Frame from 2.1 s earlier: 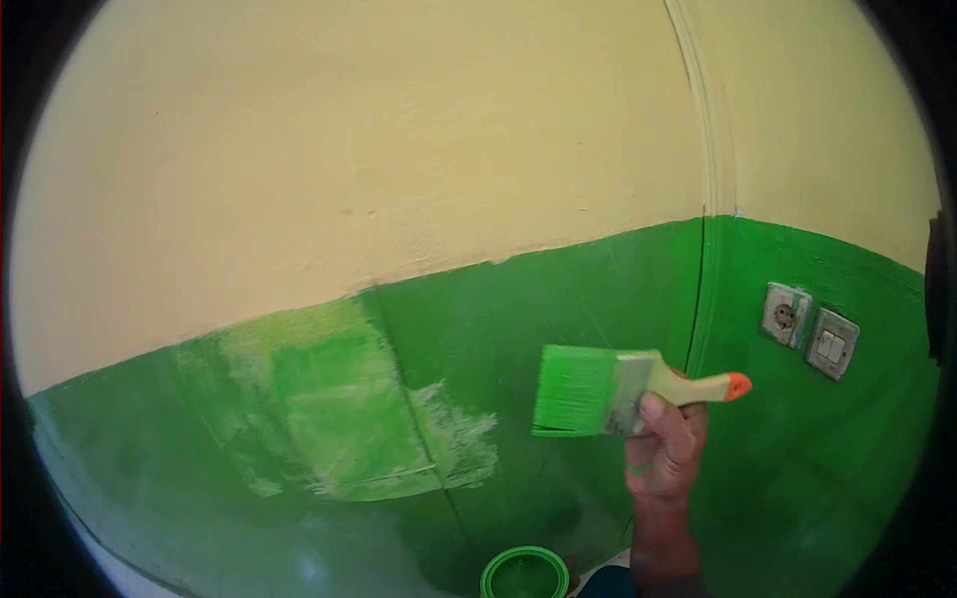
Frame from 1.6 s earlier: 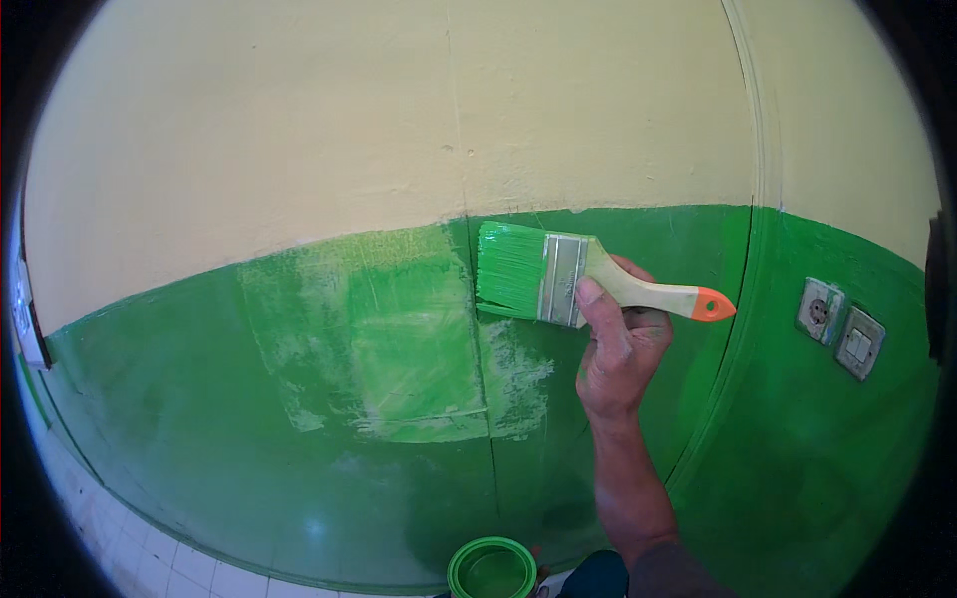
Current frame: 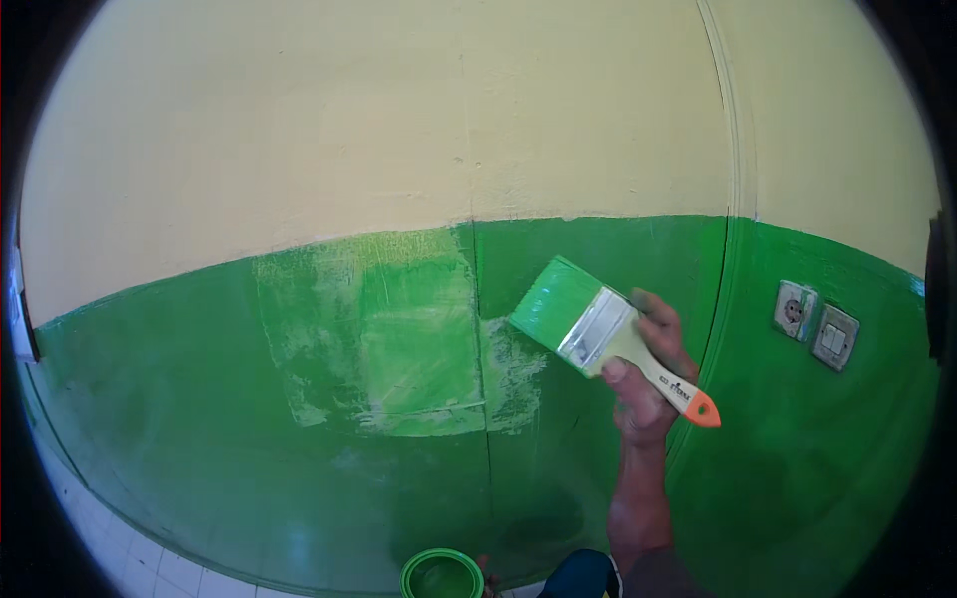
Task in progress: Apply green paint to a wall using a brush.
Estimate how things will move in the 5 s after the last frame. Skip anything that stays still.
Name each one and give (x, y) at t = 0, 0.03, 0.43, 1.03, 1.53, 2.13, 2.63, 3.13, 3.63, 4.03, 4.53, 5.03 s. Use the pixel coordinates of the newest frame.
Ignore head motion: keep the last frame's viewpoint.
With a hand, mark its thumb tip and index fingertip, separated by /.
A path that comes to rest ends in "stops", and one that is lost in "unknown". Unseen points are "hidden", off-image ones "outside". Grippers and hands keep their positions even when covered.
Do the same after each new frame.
paintbrush with orange-tipped handle: (603, 335) (599, 334) (567, 292) (596, 275) (555, 269) (598, 265) (630, 264) (595, 279) (728, 306) (745, 381) (740, 372) (724, 277)
red can of green paint: (443, 579) (442, 579) (438, 580) (433, 580) (435, 578) (437, 578) (437, 577) (436, 573) (434, 561) (439, 535) (426, 484) (400, 328)
left hand: (418, 587)/(464, 574) (418, 587)/(464, 574) (410, 587)/(459, 573) (404, 587)/(452, 571) (407, 589)/(457, 573) (412, 591)/(457, 574) (415, 589)/(456, 574) (417, 590)/(459, 572) (418, 576)/(452, 570) (442, 555)/(479, 552) unknown
right hand: (607, 369)/(638, 326) (607, 361)/(635, 318) (583, 290)/(598, 264) (613, 275)/(631, 253) (573, 268)/(594, 246) (613, 265)/(633, 247) (646, 262)/(662, 247) (618, 276)/(639, 254) (739, 308)/(754, 301) (758, 390)/(764, 384) (739, 382)/(749, 385) (712, 289)/(739, 271)

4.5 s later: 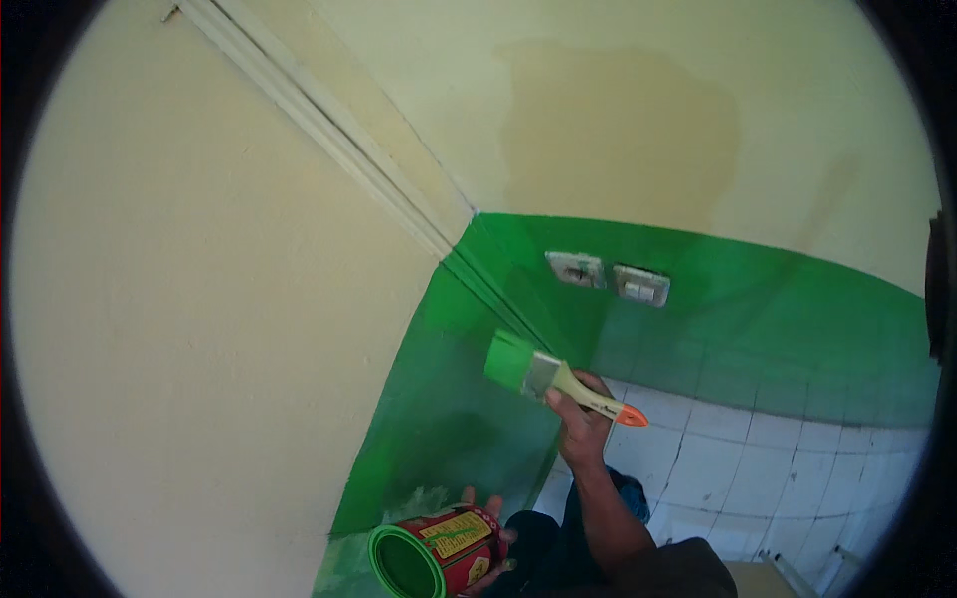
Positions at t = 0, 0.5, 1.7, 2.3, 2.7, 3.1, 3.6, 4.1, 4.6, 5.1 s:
paintbrush with orange-tipped handle: (550, 377) (479, 345) (449, 344) (431, 387) (440, 412) (439, 365) (466, 342) (435, 422) (439, 391) (419, 425)
red can of green paint: (447, 545) (380, 585) outside outside outside outside outside stops
right hand: (553, 398)/(566, 376) (476, 359)/(491, 334) (452, 359)/(464, 333) (432, 401)/(442, 378) (440, 423)/(449, 401) (449, 378)/(456, 355) (470, 362)/(479, 337) (446, 434)/(450, 412) (442, 403)/(451, 381) (426, 440)/(430, 418)

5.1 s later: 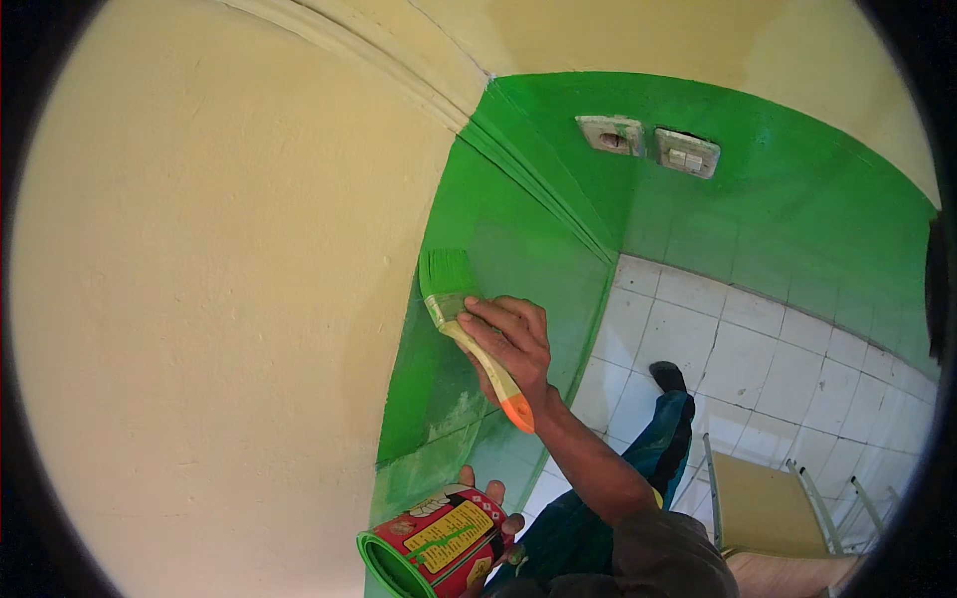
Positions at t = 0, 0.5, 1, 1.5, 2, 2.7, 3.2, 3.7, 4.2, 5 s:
paintbrush with orange-tipped handle: (456, 326) (448, 355) (497, 333) (458, 355) (447, 398) (473, 361) (471, 323) (485, 278) (538, 198) (462, 349)
red can of green paint: (434, 543) (431, 543) (431, 530) (432, 519) (428, 528) (430, 539) stops
left hand: (428, 506)/(459, 477) (430, 505)/(459, 475) (438, 490)/(466, 458) (433, 484)/(461, 450) (434, 491)/(455, 457) (435, 502)/(455, 469) stops
right hand: (465, 342)/(467, 317) (459, 374)/(455, 349) (501, 346)/(508, 321) (469, 370)/(469, 346) (460, 416)/(450, 389) (474, 376)/(474, 352) (471, 334)/(474, 313) (485, 293)/(490, 270) (535, 216)/(552, 196) (469, 362)/(478, 342)

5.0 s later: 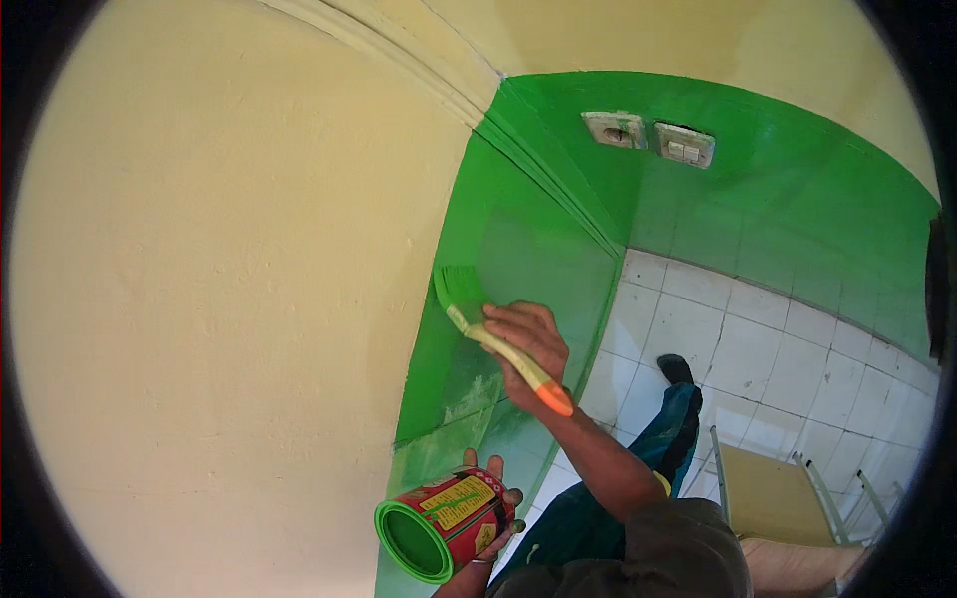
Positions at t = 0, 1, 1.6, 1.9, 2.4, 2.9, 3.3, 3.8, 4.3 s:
paintbrush with orange-tipped handle: (478, 330) (458, 434) (449, 479) (478, 474) (457, 444) (463, 415) (497, 385) (446, 448) (440, 464)
red can of green paint: (441, 523) hidden hidden (414, 561) (411, 567) (404, 564) stops
right hand: (485, 343)/(493, 323) (473, 444)/(466, 431) (458, 483)/(454, 476) (477, 484)/(475, 470) (455, 457)/(455, 440) (460, 428)/(463, 410) (486, 396)/(499, 381) (449, 451)/(452, 448) (442, 470)/(446, 465)

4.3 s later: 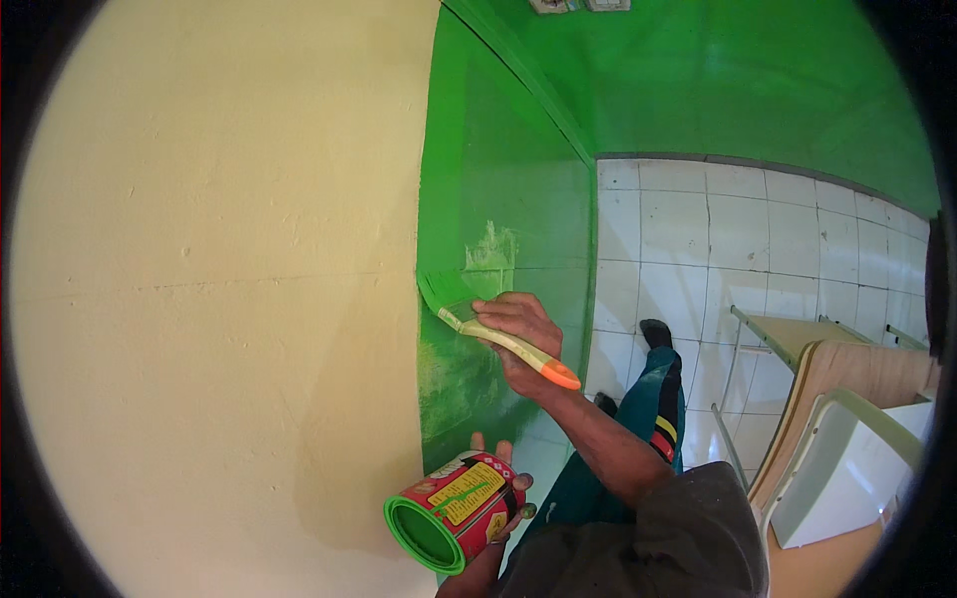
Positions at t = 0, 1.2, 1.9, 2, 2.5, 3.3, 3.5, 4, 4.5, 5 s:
paintbrush with orange-tipped handle: (474, 324) (473, 378) (472, 397) (472, 401) (474, 415) (478, 356) (480, 338) (494, 266) (596, 443) outside
red can of green paint: (450, 511) (454, 518) (452, 518) (451, 520) (451, 522) (454, 535) (454, 538) (456, 543) (491, 508) (561, 492)
left hand: (449, 473)/(474, 436) (453, 482)/(477, 447) (450, 483)/(473, 450) stops
right hand: (478, 339)/(483, 318) (481, 388)/(481, 372) (485, 400)/(478, 391) (486, 405)/(478, 396) (488, 418)/(480, 409) (478, 373)/(476, 350) (477, 355)/(478, 334) (490, 281)/(495, 261) (603, 464)/(623, 404) outside

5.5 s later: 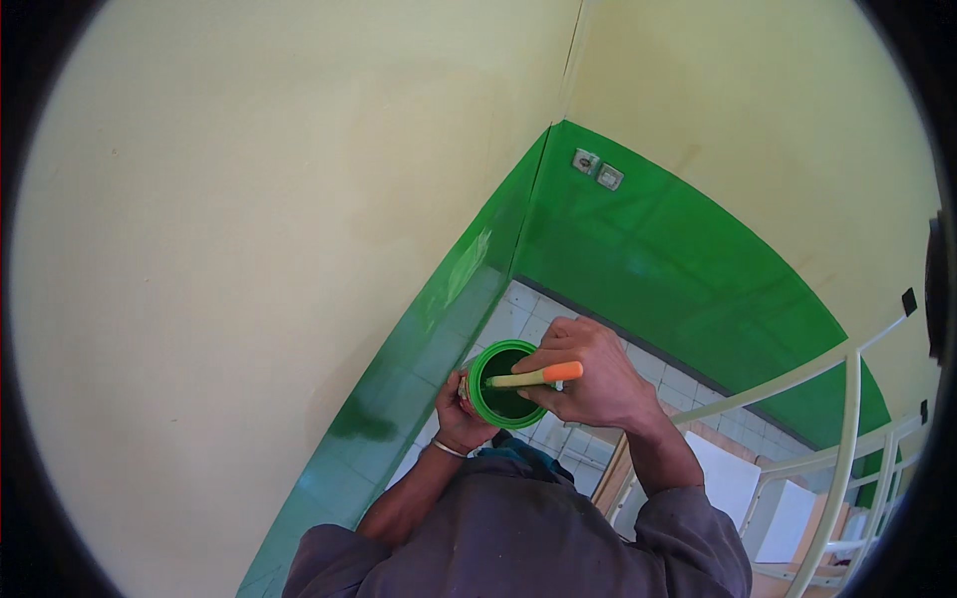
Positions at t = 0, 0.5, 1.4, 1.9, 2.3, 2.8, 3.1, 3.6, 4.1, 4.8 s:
paintbrush with orange-tipped handle: (523, 378) (515, 375) (571, 337) (539, 324) (462, 327) (444, 323) (442, 318) (450, 303) (462, 289) (473, 270)
red can of green paint: (505, 384) (501, 387) (497, 373) (425, 435) (379, 470) stops
left hand: (455, 372)/(486, 362) (446, 375)/(481, 362) (445, 365)/(483, 351) (416, 403)/(451, 382) (374, 439)/(407, 421) (362, 447)/(395, 426) (362, 444)/(397, 426) stops
right hand: (535, 392)/(522, 372) (523, 395)/(511, 374) (577, 350)/(585, 328) (547, 327)/(533, 311) (461, 335)/(460, 322) (439, 334)/(441, 321) (437, 327)/(439, 315) (444, 312)/(446, 299) (456, 296)/(458, 285) (466, 276)/(470, 267)

